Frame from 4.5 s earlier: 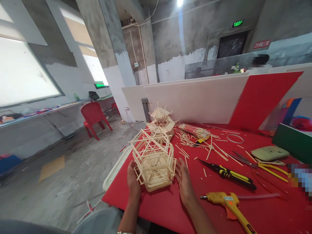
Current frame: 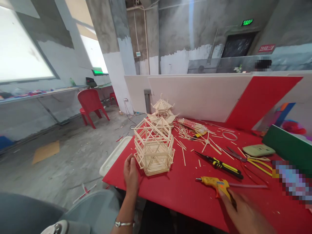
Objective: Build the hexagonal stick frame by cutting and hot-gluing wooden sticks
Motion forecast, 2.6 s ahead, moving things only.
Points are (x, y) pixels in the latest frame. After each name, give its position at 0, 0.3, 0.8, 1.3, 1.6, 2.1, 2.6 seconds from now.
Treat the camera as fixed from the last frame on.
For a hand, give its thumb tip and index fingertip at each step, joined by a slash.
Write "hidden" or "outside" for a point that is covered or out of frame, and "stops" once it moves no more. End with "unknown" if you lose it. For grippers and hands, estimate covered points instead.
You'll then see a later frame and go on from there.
yellow hot glue gun: (218, 185) hidden hidden hidden (210, 175) (207, 149) (196, 140)
left hand: (133, 159)/(133, 155) (139, 167)/(138, 160) (145, 166)/(141, 158) (147, 166)/(143, 159) stops

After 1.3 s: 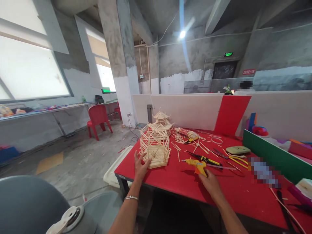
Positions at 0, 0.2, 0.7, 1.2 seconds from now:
yellow hot glue gun: hidden (198, 166) (192, 144) (184, 137)

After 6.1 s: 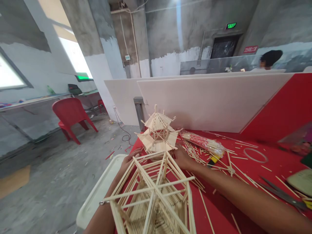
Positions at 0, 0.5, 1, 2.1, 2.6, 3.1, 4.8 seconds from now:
right hand: (167, 160)/(166, 154) (217, 178)/(231, 197) unknown

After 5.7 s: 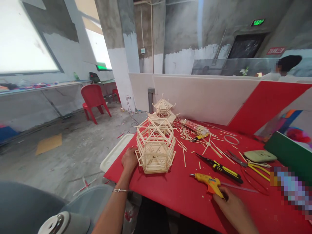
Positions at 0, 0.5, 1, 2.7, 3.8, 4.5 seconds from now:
hexagonal wooden stick frame: (156, 148) (153, 149) hidden (147, 144) stops
yellow hot glue gun: (211, 183) (218, 171) (225, 137) (183, 119) (185, 120) (189, 117)
right hand: (216, 193)/(217, 192) (217, 184)/(221, 179) (221, 151)/(220, 150) (191, 128)/(193, 120) (194, 129)/(196, 122) (198, 125)/(199, 121)

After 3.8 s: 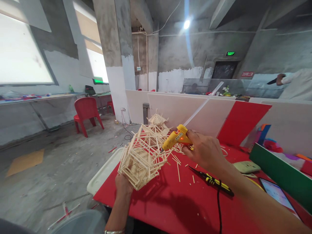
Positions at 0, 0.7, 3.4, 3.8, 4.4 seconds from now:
yellow hot glue gun: (177, 136) (180, 134) (195, 137) (196, 140) (192, 132)
left hand: (131, 169)/(130, 163) (131, 168)/(129, 162) (123, 167)/(120, 165) (124, 167)/(120, 165) (125, 171)/(120, 170)
right hand: (186, 144)/(187, 138) (188, 141)/(189, 137) (201, 144)/(204, 138) (201, 147)/(205, 141) (195, 139)/(201, 137)

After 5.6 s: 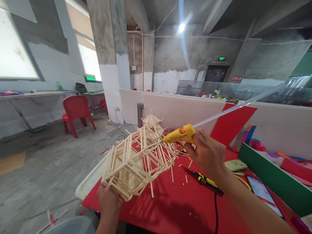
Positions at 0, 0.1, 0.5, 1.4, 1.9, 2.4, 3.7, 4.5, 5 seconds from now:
hexagonal wooden stick frame: (138, 163) (138, 163) (139, 164) (140, 163) (131, 144) (133, 137) (135, 141) (133, 141) (134, 145)
yellow hot glue gun: (183, 135) (183, 135) (183, 135) (179, 128) (185, 121) (185, 129) (194, 131) (193, 130) (198, 130)
left hand: (122, 173)/(117, 169) (122, 172)/(117, 169) (122, 174)/(118, 169) (122, 171)/(120, 167) (108, 157)/(111, 160) (107, 146)/(109, 142) (110, 148)/(111, 152) (106, 154)/(105, 162) (107, 156)/(108, 161)
right hand: (189, 141)/(191, 139) (189, 141)/(191, 138) (189, 141)/(190, 137) (182, 134)/(185, 131) (185, 130)/(195, 122) (192, 135)/(196, 128) (199, 136)/(203, 130) (199, 137)/(202, 133) (199, 139)/(205, 133)

